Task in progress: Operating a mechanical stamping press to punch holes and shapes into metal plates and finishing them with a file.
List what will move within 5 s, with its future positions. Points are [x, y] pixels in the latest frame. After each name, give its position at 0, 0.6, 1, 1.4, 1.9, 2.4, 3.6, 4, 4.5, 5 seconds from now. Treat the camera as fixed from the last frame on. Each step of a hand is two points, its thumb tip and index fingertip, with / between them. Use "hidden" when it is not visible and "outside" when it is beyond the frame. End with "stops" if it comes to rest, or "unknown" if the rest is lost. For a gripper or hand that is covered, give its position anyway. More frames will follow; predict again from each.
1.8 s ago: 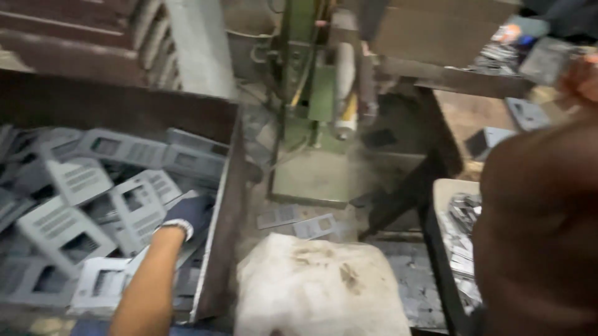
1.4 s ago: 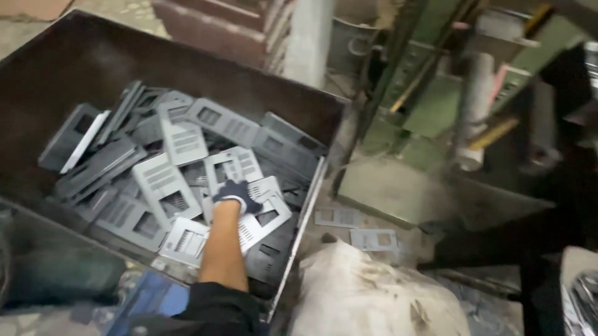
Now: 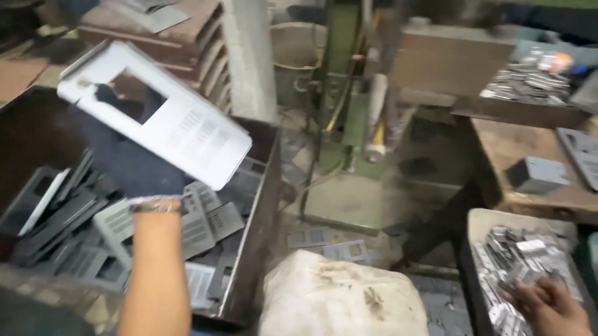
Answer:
gray vented metal panel: [157, 114] [389, 235] [399, 224] [392, 188] [401, 175] [371, 172] [378, 174] [378, 173] [377, 161] [376, 114]
small steel hinge: [519, 280] [388, 199] [410, 195] [408, 199] [424, 192] [394, 190] [409, 191] [409, 192] [408, 178] [404, 125]
left hand: [86, 117]/[110, 95] [407, 221]/[378, 178] [418, 219]/[393, 171] [415, 229]/[406, 155] [385, 207]/[389, 196] [368, 194]/[362, 182] [368, 195]/[369, 184] [369, 195]/[371, 185] [366, 179]/[366, 168] [370, 124]/[366, 122]
right hand: [525, 287]/[529, 294] [409, 218]/[405, 209] [417, 211]/[417, 195] [429, 212]/[422, 213] [431, 213]/[430, 201] [425, 212]/[418, 204] [445, 210]/[435, 202] [447, 209]/[435, 201] [446, 193]/[438, 192] [438, 137]/[436, 142]

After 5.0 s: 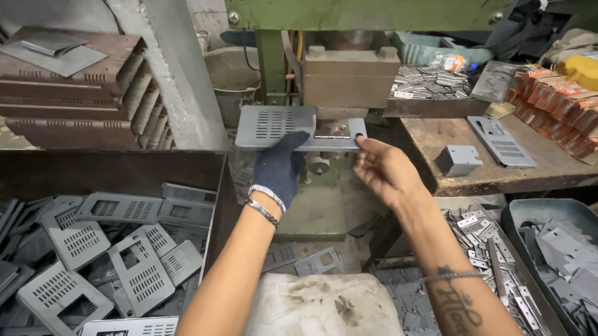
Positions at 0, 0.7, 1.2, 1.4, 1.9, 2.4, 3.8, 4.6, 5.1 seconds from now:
gray vented metal panel: [301, 129] [305, 130] [311, 130] [310, 131] [292, 126] [289, 126] [310, 274] [339, 224] [357, 192]
small steel hinge: [332, 133] [339, 135] [345, 134] [343, 135] [320, 133] [317, 132] hidden hidden [339, 209]
small square metal plate: [464, 155] [464, 155] [464, 155] [464, 155] [464, 155] [464, 155] [464, 155] [463, 135] [359, 213]
left hand: [301, 137]/[297, 135] [282, 137]/[283, 138] [287, 135]/[284, 133] [286, 135]/[285, 132] [271, 144]/[275, 140] [259, 135]/[260, 132] [243, 261]/[247, 248] unknown
right hand: [363, 139]/[362, 144] [365, 140]/[364, 144] [371, 138]/[371, 140] [375, 139]/[373, 143] [357, 141]/[357, 143] [353, 141]/[352, 141] [457, 162]/[494, 155] [456, 152]/[489, 145] [370, 236]/[384, 199]

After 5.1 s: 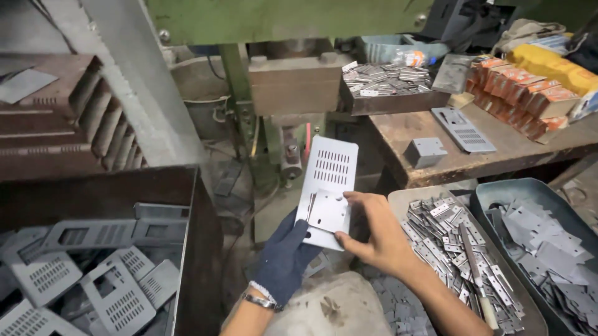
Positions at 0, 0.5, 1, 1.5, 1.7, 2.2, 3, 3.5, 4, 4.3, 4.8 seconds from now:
gray vented metal panel: [327, 191] [330, 202] [328, 202] [326, 202] [325, 201] [324, 199] [322, 198] [333, 176] [305, 154] [306, 154] [306, 144]
small steel hinge: [310, 209] [311, 215] [307, 216] [305, 216] [304, 215] [302, 215] [301, 213] [311, 186] [288, 155] [289, 156] [289, 149]
small square metal plate: [329, 212] [330, 221] [325, 223] [322, 223] [321, 222] [320, 221] [319, 219] [331, 195] [309, 159] [310, 159] [310, 151]
left hand: [300, 224]/[308, 209] [304, 232]/[312, 215] [301, 236]/[306, 222] [299, 237]/[304, 223] [298, 237]/[303, 223] [297, 235]/[303, 221] [295, 233]/[301, 219] [308, 207]/[315, 193] [290, 172]/[292, 166] [291, 174]/[293, 167] [300, 176]/[284, 153]
right hand: [341, 233]/[352, 195] [352, 201]/[350, 195] [343, 209]/[345, 204] [340, 210]/[344, 205] [339, 209]/[341, 203] [338, 209]/[340, 201] [336, 207]/[339, 199] [349, 177]/[349, 172] [323, 139]/[324, 137] [324, 139]/[330, 135] [322, 129]/[327, 129]

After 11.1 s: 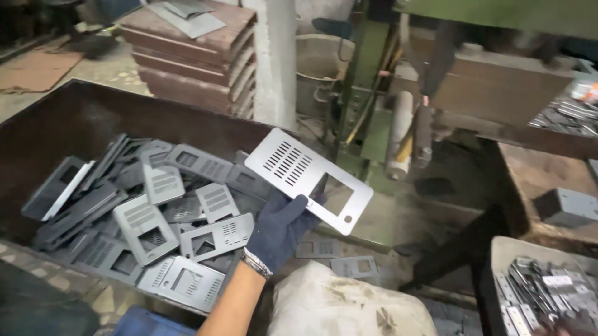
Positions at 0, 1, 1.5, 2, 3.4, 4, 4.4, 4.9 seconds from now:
gray vented metal panel: [308, 180] [378, 197] [378, 186] [391, 185] [395, 186] [400, 166] [416, 140] [427, 128]
small steel hinge: hidden [404, 224] [395, 218] [408, 214] [410, 213] [419, 194] [432, 163] [439, 147]
left hand: [302, 197]/[305, 178] [372, 230]/[377, 214] [373, 215]/[375, 195] [376, 206]/[378, 192] [380, 203]/[381, 194] [381, 188]/[385, 180] [394, 157]/[396, 155] [406, 138]/[405, 134]

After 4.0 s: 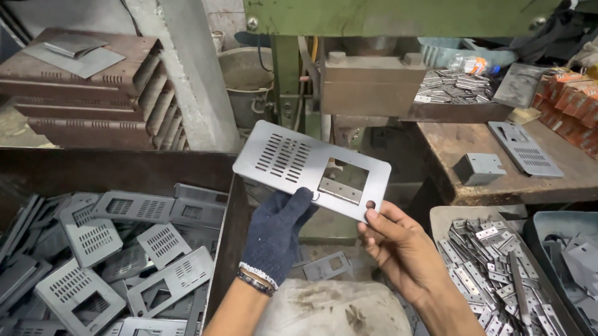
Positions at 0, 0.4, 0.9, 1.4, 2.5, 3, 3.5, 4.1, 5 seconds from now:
gray vented metal panel: [312, 171] [321, 143] [330, 130] [330, 134] [337, 131] [324, 127] [295, 127] [328, 306] hidden
small steel hinge: [340, 190] [347, 158] [351, 141] hidden [354, 145] hidden hidden hidden hidden
small square metal plate: [486, 164] [486, 164] [486, 164] [486, 164] [486, 164] [486, 164] [486, 164] [486, 164] [463, 140]
left hand: [304, 194]/[308, 185] [311, 161]/[315, 157] [321, 140]/[321, 136] [307, 136]/[313, 146] [310, 129]/[313, 137] [297, 120]/[300, 124] [289, 148]/[284, 127] [230, 256]/[229, 239] unknown
right hand: [372, 212]/[366, 208] [378, 178]/[377, 181] [381, 157]/[384, 159] [379, 159]/[381, 161] [386, 167]/[385, 167] [369, 160]/[366, 161] [465, 179]/[468, 183] [482, 170]/[520, 163] [462, 158]/[500, 145]

